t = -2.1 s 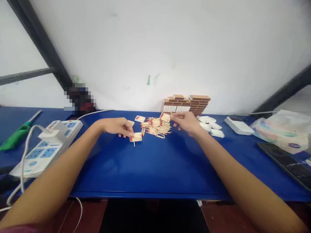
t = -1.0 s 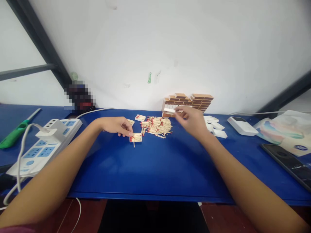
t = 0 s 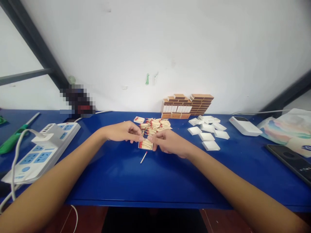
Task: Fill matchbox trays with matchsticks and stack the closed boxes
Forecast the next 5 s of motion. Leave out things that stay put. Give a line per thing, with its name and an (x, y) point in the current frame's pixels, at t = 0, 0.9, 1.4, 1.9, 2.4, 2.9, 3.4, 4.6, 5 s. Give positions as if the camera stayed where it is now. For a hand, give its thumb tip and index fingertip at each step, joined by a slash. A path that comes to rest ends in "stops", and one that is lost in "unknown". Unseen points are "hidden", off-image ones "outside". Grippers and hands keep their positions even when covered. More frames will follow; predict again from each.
white matchbox tray: (146, 144) (145, 140) (147, 137) (147, 136) (153, 130) (160, 115) (155, 115) hidden hidden
white matchbox tray: (139, 120) (139, 120) (139, 120) (139, 120) (139, 120) (139, 120) (139, 120) (144, 117) (155, 126)
left hand: (145, 140)/(139, 143) (144, 137)/(139, 140) (146, 132)/(140, 138) (146, 130)/(142, 136) (146, 124)/(141, 131) (139, 119)/(137, 121) (138, 124)/(136, 111) (142, 121)/(145, 109) (151, 129)/(156, 118)
right hand: (146, 136)/(155, 148) (148, 139)/(145, 141) (149, 130)/(153, 133) (151, 127)/(155, 137) (156, 124)/(161, 134) (162, 117)/(163, 118) (161, 119)/(159, 117) (167, 115)/(166, 120) (158, 120)/(162, 132)

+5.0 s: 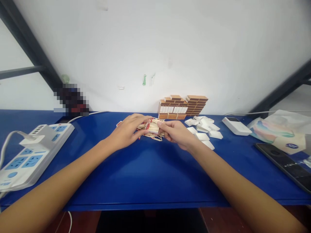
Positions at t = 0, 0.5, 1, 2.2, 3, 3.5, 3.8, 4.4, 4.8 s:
white matchbox tray: (152, 127) (160, 116) (157, 115) (155, 114) (205, 112) hidden hidden hidden hidden
white matchbox tray: hidden hidden (123, 124) (124, 126) (130, 127) (141, 134) stops
left hand: (148, 131)/(154, 119) (131, 124)/(126, 120) (129, 128)/(116, 125) (129, 131)/(118, 128) (135, 132)/(125, 127) (146, 141)/(135, 133) (145, 140)/(135, 133) (143, 138)/(132, 132) (143, 138)/(132, 132)
right hand: (156, 121)/(159, 133) (164, 111)/(165, 117) (161, 116)/(160, 117) (163, 119)/(158, 114) (204, 108)/(208, 114) (173, 118)/(177, 124) (192, 121)/(196, 120) (191, 117)/(195, 119) (189, 124)/(193, 119)

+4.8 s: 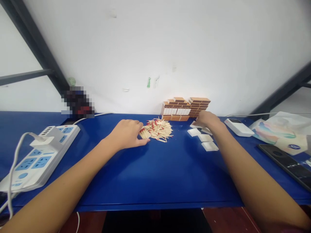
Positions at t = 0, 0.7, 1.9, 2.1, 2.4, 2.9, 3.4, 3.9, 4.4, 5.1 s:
white matchbox tray: (145, 134) (144, 133) (168, 118) (165, 117) (164, 115) (169, 111) (160, 147) stops
left hand: (149, 139)/(137, 133) (147, 138)/(136, 132) (155, 143)/(146, 138) (154, 143)/(145, 138) (153, 142)/(145, 137) (150, 132)/(142, 128) (161, 152)/(156, 138) (150, 137)/(141, 135) (141, 142)/(136, 143) (147, 138)/(144, 141)
right hand: (192, 126)/(195, 120) (162, 120)/(165, 122) (169, 116)/(171, 119) (167, 119)/(167, 119) (168, 116)/(167, 116) (174, 113)/(173, 113) (163, 140)/(166, 144) (163, 134)/(164, 137) (163, 135)/(165, 139) (162, 135)/(163, 138)

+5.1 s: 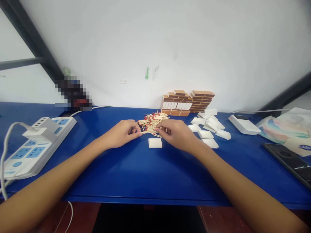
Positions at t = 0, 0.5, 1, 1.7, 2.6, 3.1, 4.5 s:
white matchbox tray: (155, 143) (155, 143) (153, 144) (154, 140) (155, 142) (154, 141) (148, 116)
left hand: (142, 133)/(139, 136) (156, 143)/(153, 144) (156, 154)/(149, 143) (154, 146)/(153, 139) (154, 150)/(149, 142) (153, 147)/(148, 141) (146, 123)/(144, 115)
right hand: (157, 130)/(158, 133) (165, 121)/(166, 125) (158, 143)/(157, 144) (158, 141)/(158, 144) (162, 135)/(165, 137) (158, 139)/(158, 141) (157, 128)/(157, 131)

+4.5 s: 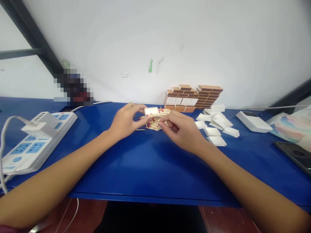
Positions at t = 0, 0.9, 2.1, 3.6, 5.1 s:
white matchbox tray: (152, 112) (155, 119) (160, 136) stops
left hand: (150, 118)/(148, 110) (151, 123)/(149, 114) (158, 141)/(155, 135) stops
right hand: (162, 124)/(161, 128) (166, 118)/(169, 122) (165, 134)/(170, 137) (170, 128)/(172, 130) (166, 131)/(167, 134)

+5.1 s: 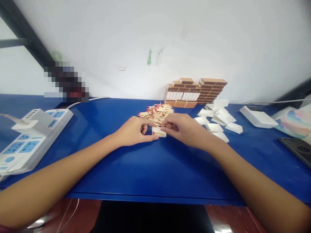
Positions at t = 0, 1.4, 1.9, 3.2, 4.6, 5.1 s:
left hand: (158, 138)/(155, 130) (157, 140)/(156, 131) (158, 140)/(156, 133) (158, 146)/(153, 136) stops
right hand: (165, 127)/(166, 131) (173, 128)/(176, 132) (163, 133)/(166, 135) (163, 132)/(168, 135) (163, 127)/(167, 130) (169, 125)/(173, 127)

